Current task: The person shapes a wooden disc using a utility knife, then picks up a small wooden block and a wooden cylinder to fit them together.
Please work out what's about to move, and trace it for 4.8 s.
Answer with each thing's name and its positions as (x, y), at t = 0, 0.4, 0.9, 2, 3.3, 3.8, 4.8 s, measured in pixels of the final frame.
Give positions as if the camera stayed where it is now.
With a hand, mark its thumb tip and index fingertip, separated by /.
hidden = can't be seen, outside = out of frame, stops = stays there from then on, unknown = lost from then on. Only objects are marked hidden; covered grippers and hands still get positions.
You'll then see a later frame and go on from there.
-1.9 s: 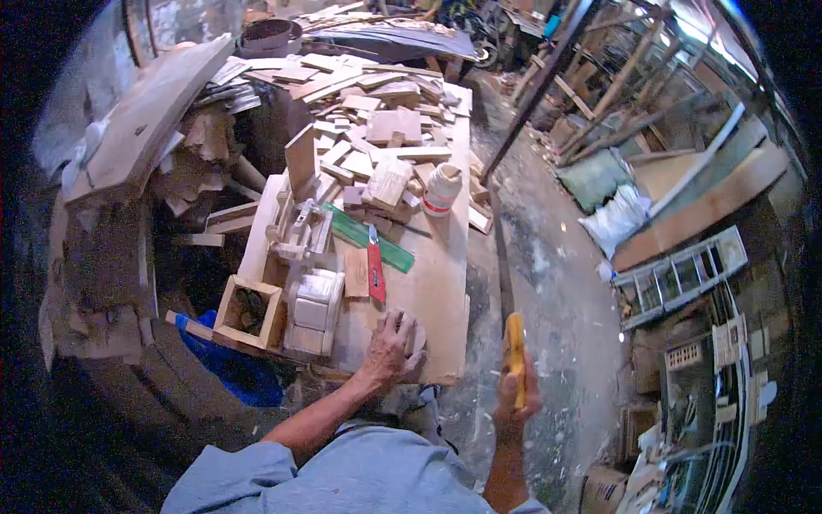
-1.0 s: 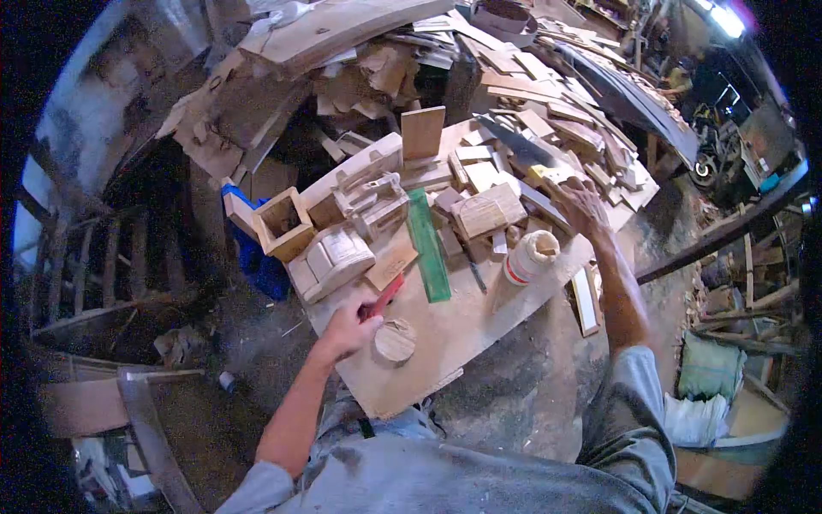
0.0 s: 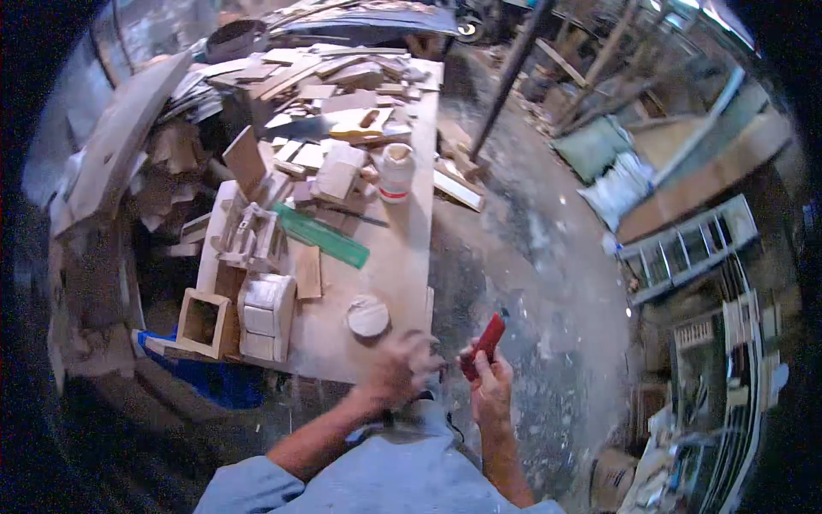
red utility knife: (489, 337) (507, 409) (537, 369) (441, 350) (443, 275) stops
round wooden disc: (367, 316) (371, 313) (402, 334) (410, 332) (418, 261) stops
left hand: (430, 365)/(429, 344) (390, 331)/(371, 299) (412, 345)/(395, 325) (415, 328)/(410, 304) (425, 261)/(416, 242) stops
right hand: (480, 352)/(475, 340) (482, 414)/(486, 410) (533, 383)/(529, 374) (443, 359)/(443, 348) (450, 282)/(444, 272) (446, 280)/(444, 269) (445, 282)/(440, 280)

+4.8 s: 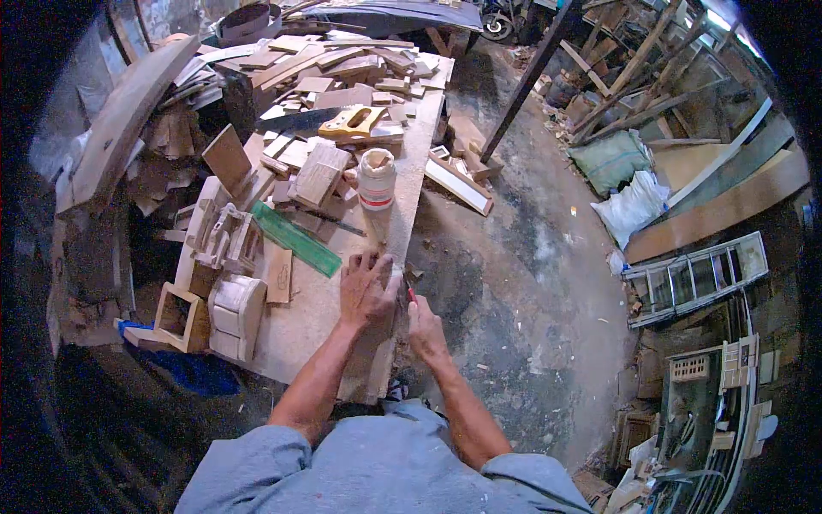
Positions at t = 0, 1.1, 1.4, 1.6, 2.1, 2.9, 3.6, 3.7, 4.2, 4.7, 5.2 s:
left hand: (396, 279)/(388, 258) (386, 269)/(373, 262) (386, 269)/(372, 261) (385, 270)/(371, 261) (384, 268)/(372, 261) (381, 270)/(372, 265) (376, 269)/(366, 268) (377, 270)/(367, 265) (391, 283)/(376, 262) (387, 279)/(369, 270) (390, 278)/(370, 272)
right hand: (414, 303)/(411, 299) (411, 306)/(406, 302) (409, 306)/(405, 305) (407, 305)/(403, 306) (403, 307)/(407, 313) (412, 308)/(410, 314) (417, 303)/(418, 306) (415, 304)/(415, 311) (409, 307)/(410, 315) (421, 306)/(419, 310) (411, 311)/(412, 317)

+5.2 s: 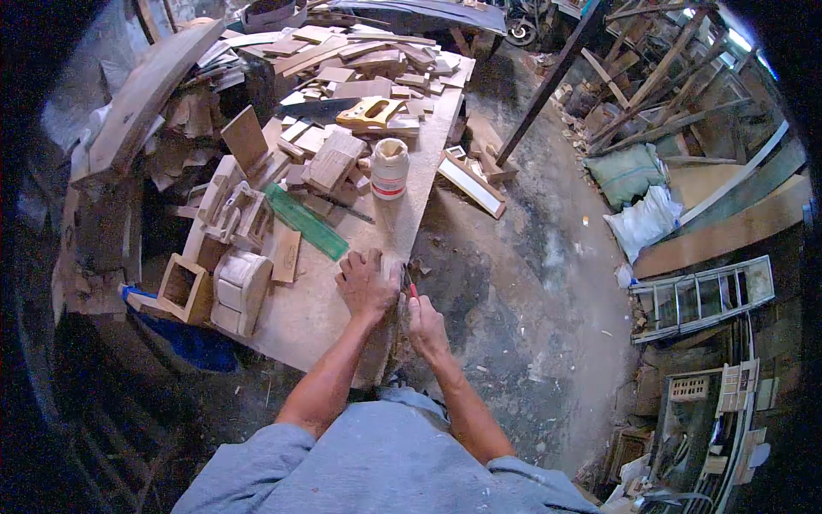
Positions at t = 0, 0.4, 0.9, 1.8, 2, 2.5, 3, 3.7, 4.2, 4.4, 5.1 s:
left hand: (395, 265)/(375, 258) (394, 266)/(376, 258) (393, 265)/(375, 258) (390, 264)/(371, 262) (392, 267)/(369, 261) (392, 267)/(369, 262) (386, 260)/(371, 247) (394, 270)/(388, 250) (393, 271)/(388, 249) (392, 271)/(389, 249) (391, 262)/(380, 255)
right hand: (413, 299)/(414, 306) (413, 300)/(416, 307) (425, 294)/(422, 307) (417, 303)/(416, 309) (415, 306)/(414, 315) (413, 303)/(412, 310) (426, 289)/(427, 303) (411, 298)/(411, 307) stops

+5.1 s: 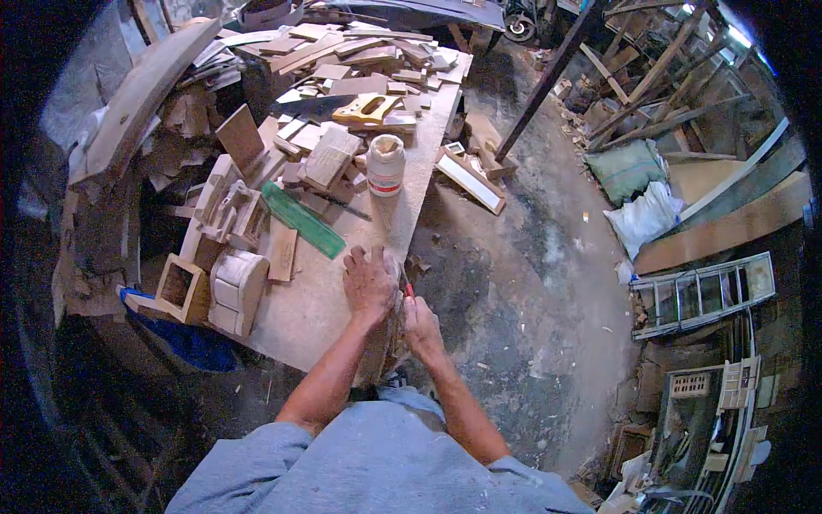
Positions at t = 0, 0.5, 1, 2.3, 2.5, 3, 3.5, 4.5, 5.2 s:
red utility knife: (408, 289) (415, 288) (408, 293) (405, 295) (408, 294) (420, 304) (407, 296) stops
left hand: (388, 259)/(376, 252) (392, 273)/(377, 251) (391, 277)/(376, 249) (389, 272)/(372, 253) (389, 269)/(372, 253) (386, 295)/(370, 258) (389, 296)/(378, 263) (380, 267)/(373, 255) (383, 268)/(379, 252)
right hand: (410, 297)/(410, 311) (412, 297)/(412, 304) (407, 300)/(409, 309) (405, 302)/(405, 313) (403, 305)/(408, 307) (420, 313)/(417, 321) (407, 307)/(408, 311) stops

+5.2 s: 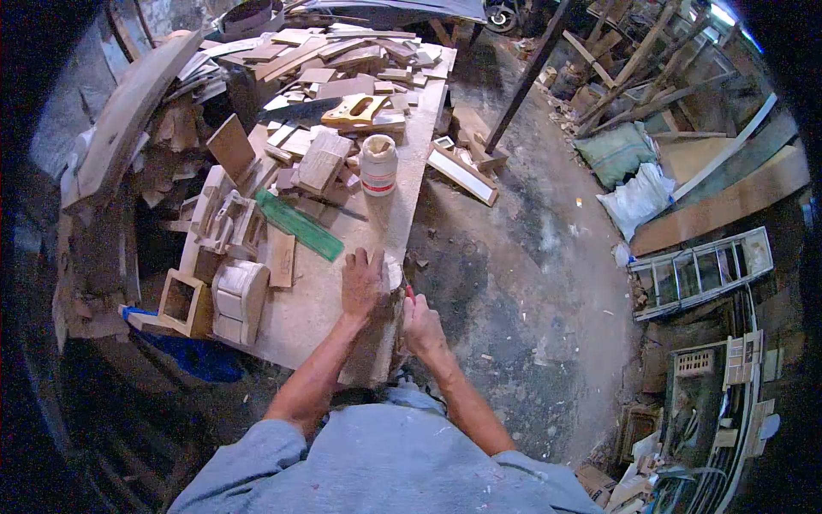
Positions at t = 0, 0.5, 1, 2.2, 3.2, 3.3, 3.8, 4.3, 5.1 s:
red utility knife: (408, 290) (411, 290) (432, 284) (414, 282) (410, 282) (409, 282) (406, 281) (413, 272) (404, 289)
left hand: (383, 267)/(378, 252) (383, 265)/(382, 250) (379, 261)/(378, 247) (375, 261)/(368, 248) (387, 271)/(374, 247) (386, 271)/(375, 248) (388, 272)/(376, 248) (395, 284)/(373, 245) (390, 289)/(378, 248)
right hand: (408, 299)/(413, 306) (414, 298)/(413, 309) (431, 291)/(420, 310) (416, 288)/(413, 304) (410, 289)/(411, 299) (408, 288)/(410, 298) (405, 285)/(409, 295) (413, 280)/(412, 294) (403, 294)/(407, 304)

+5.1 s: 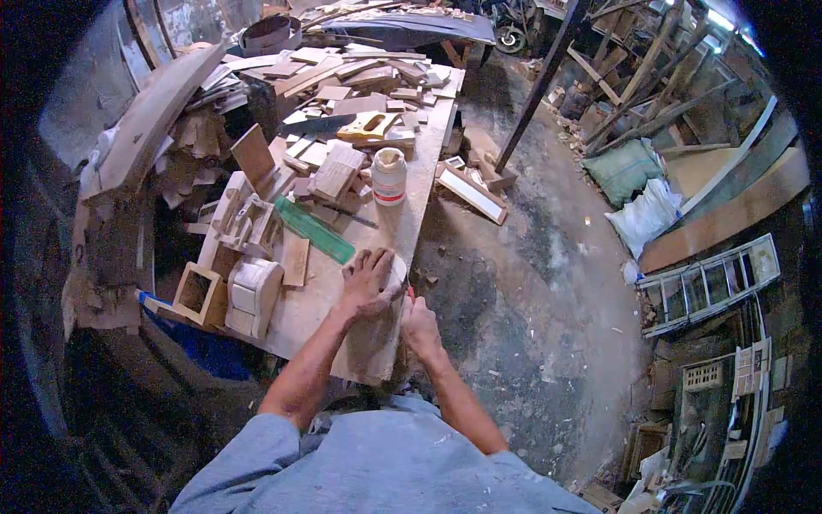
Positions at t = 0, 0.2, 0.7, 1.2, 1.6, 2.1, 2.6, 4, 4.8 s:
red utility knife: (410, 292) (422, 288) (413, 288) (419, 286) (413, 289) (418, 288) (413, 290) (426, 288) (411, 292)
left hand: (397, 291)/(387, 253) (395, 292)/(389, 251) (395, 293)/(387, 252) (393, 292)/(386, 250) (392, 294)/(386, 254) (393, 296)/(387, 251) (390, 299)/(390, 255) (389, 299)/(399, 271) (384, 299)/(400, 272)

